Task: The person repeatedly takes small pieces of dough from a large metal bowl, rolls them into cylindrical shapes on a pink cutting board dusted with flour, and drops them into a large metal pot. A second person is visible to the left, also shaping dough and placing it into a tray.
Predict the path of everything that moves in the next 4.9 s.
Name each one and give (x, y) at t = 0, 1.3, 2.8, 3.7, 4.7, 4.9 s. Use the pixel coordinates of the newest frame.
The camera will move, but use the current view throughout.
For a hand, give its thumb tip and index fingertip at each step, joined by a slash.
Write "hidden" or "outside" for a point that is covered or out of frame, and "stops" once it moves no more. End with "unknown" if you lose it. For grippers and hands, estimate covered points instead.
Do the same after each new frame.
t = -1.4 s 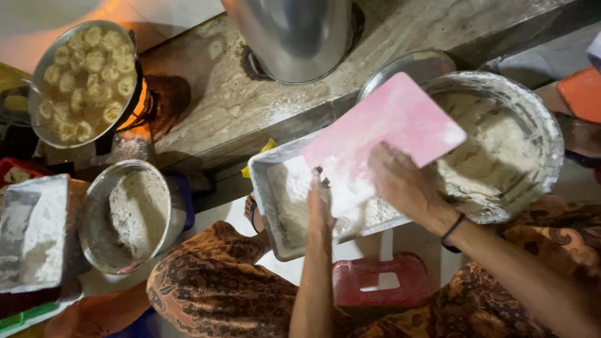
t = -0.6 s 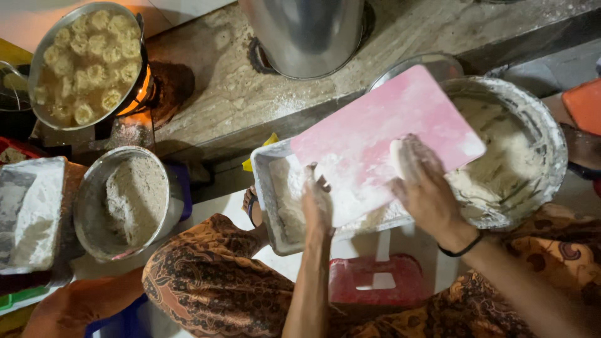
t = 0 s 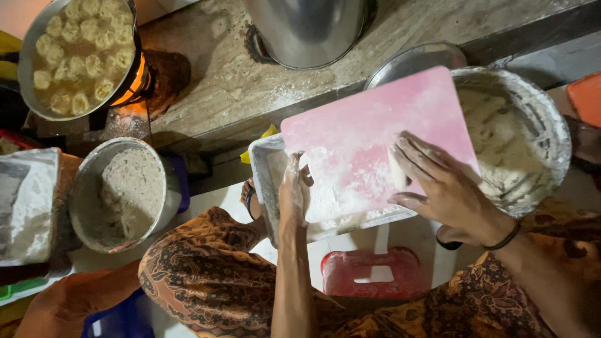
pink cutting board: (380, 146) (394, 149) (358, 131) stops
dough-coated metal spoon: hidden hidden hidden (447, 178) (480, 191) (480, 191)
small piece of dough: (398, 167) (411, 151) hidden hidden hidden hidden
small piece of dough: hidden hidden hidden (415, 180) (391, 163) (390, 163)
left hand: (294, 163)/(304, 157) (335, 195)/(327, 167) (340, 184)/(343, 184) (404, 171)/(415, 192) (332, 173)/(359, 172) (317, 179)/(306, 189)
right hand: (394, 203)/(398, 152) (394, 192)/(411, 141) (464, 187)/(468, 201) (466, 188)/(462, 187) (393, 171)/(397, 168) (397, 151)/(395, 153)

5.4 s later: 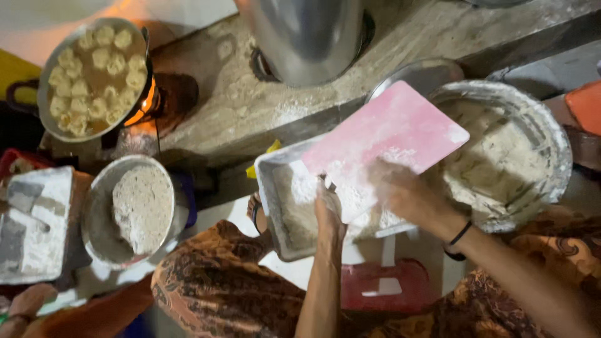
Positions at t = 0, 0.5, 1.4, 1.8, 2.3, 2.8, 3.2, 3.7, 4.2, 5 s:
pink cutting board: (383, 147) (392, 147) (387, 159) (393, 155) (380, 161) (326, 98) (267, 24) (357, 138) stops
dough-coated metal spoon: (482, 199) (482, 199) hidden hidden hidden hidden hidden hidden hidden (454, 183)
small piece of dough: hidden hidden (393, 178) (399, 167) (405, 174) (355, 55) outside hidden hidden hidden
left hand: (319, 187)/(325, 179) (322, 186)/(324, 173) (306, 180)/(311, 172) (314, 187)/(320, 175) (296, 180)/(304, 173) (292, 159)/(299, 154) (265, 86)/(270, 83) (309, 172)/(314, 166) (359, 207)/(354, 208) (407, 186)/(418, 185)
right hand: (376, 199)/(367, 194) (380, 191)/(383, 168) (387, 208)/(401, 162) (382, 208)/(403, 159) (402, 200)/(405, 155) (419, 183)/(423, 147) (443, 185)/(434, 188) (480, 193)/(482, 201) (469, 204)/(478, 215) (478, 190)/(481, 196)

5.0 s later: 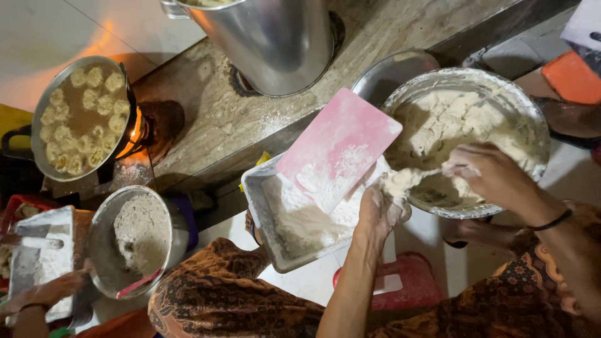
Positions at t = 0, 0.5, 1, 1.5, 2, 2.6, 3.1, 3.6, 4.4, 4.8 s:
pink cutting board: (338, 149) (338, 149) (338, 149) (368, 140) (366, 146) (364, 161) (360, 157) (240, 39) (333, 149) (333, 149)
small piece of dough: (400, 182) (359, 176) (379, 168) (373, 166) (367, 164) (372, 180) (368, 146) outside hidden hidden
left hand: (391, 182)/(401, 179) (365, 195)/(366, 168) (327, 193)/(333, 186) (312, 184)/(320, 179) (300, 191)/(306, 181) (289, 185)/(294, 177) (314, 194)/(320, 190) (247, 94)/(238, 87) (306, 189)/(310, 183) (354, 217)/(350, 218)
right hand: (457, 176)/(460, 182) (486, 190)/(483, 198) (392, 160)/(386, 159) (352, 197)/(351, 185) (366, 189)/(364, 166) (370, 208)/(366, 165) (379, 190)/(379, 150) (414, 172)/(408, 178) (465, 190)/(464, 196) (469, 192)/(473, 199)

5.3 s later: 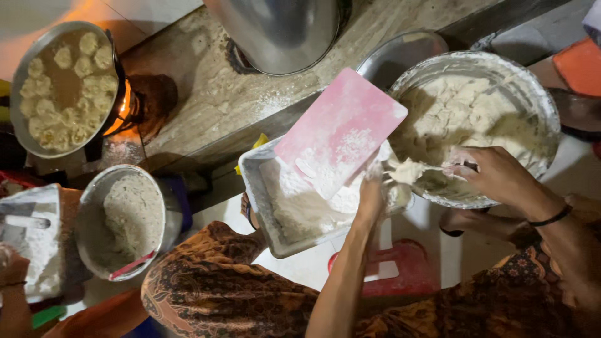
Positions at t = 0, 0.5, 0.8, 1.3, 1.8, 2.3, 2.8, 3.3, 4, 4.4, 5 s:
pink cutting board: (340, 132) (340, 132) (340, 132) (340, 132) (371, 125) (375, 136) (382, 134) (385, 133) (372, 152) (378, 149) (375, 137)
small piece of dough: (406, 172) (403, 170) (368, 170) (383, 153) (376, 157) (368, 162) (370, 154) (372, 145) (368, 174) (375, 162) (381, 149)
left hand: (376, 185)/(381, 175) (384, 166)/(397, 158) (366, 169)/(371, 161) (334, 175)/(340, 174) (309, 170)/(317, 164) (296, 175)/(302, 167) (305, 177)/(311, 168) (302, 179)/(309, 169) (285, 175)/(293, 165) (293, 174)/(302, 165) (293, 172)/(300, 165)
right hand: (452, 178)/(452, 154) (460, 172)/(454, 165) (489, 182)/(483, 190) (395, 145)/(391, 141) (365, 180)/(352, 174) (375, 176)/(382, 141) (353, 205)/(357, 165) (357, 200)/(372, 154) (379, 195)/(374, 159) (365, 197)/(385, 153) (369, 190)/(391, 142)

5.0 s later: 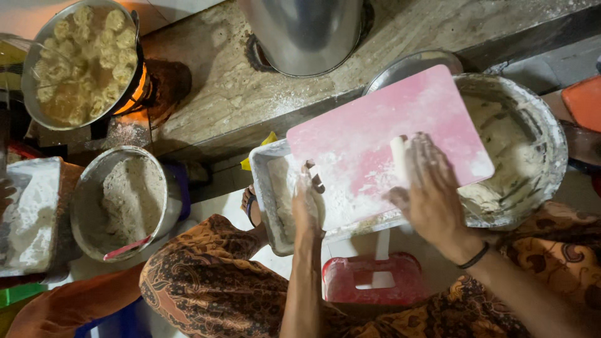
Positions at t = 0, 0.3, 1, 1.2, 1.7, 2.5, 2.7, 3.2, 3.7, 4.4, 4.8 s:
pink cutting board: (389, 147) (382, 158) (383, 160) (323, 107) (282, 32) (355, 139) stops
small piece of dough: (399, 158) (389, 167) (390, 151) (343, 69) outside hidden hidden hidden hidden hidden hidden
small piece of dough: hidden hidden hidden hidden hidden hidden hidden hidden (416, 192) (362, 173) (389, 178)
left hand: (303, 172)/(310, 165) (297, 177)/(307, 175) (325, 190)/(330, 184) (282, 164)/(280, 156) (282, 108)/(282, 99) (337, 199)/(336, 198) (355, 209)/(351, 205) (374, 217)/(368, 214) (407, 188)/(414, 190) (353, 173)/(353, 166) (351, 179)/(362, 177)
right hand: (383, 197)/(410, 153) (387, 207)/(397, 160) (388, 200)/(402, 150) (417, 183)/(426, 137) (464, 177)/(454, 173) (464, 192)/(467, 205) (459, 181)/(460, 200) (473, 209)/(480, 217) (461, 200)/(457, 189) (494, 208)/(483, 208) (402, 171)/(388, 169)

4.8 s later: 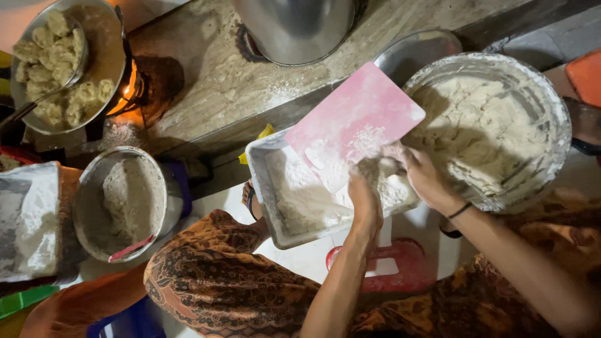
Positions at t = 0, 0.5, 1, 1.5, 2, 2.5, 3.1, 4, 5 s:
pink cutting board: (354, 127) (377, 122) (370, 126) (382, 125) (382, 142) (402, 132) (383, 141) outside (349, 127)
small piece of dough: (390, 164) (387, 153) (383, 140) (391, 143) (392, 162) (396, 160) (400, 157) outside hidden
left hand: (351, 168)/(362, 165) (314, 162)/(319, 157) (303, 169)/(310, 161) (304, 170)/(313, 162) (299, 157)/(308, 153) (317, 167)/(326, 156) (295, 158)/(304, 150) (254, 51)/(235, 66) (357, 197)/(352, 196)
right hand: (402, 157)/(388, 156) (379, 156)/(379, 144) (386, 163)/(387, 140) (384, 168)/(396, 132) (398, 189)/(394, 147) (366, 195)/(375, 154) (394, 187)/(392, 146) (418, 151)/(427, 159) (493, 187)/(494, 197)

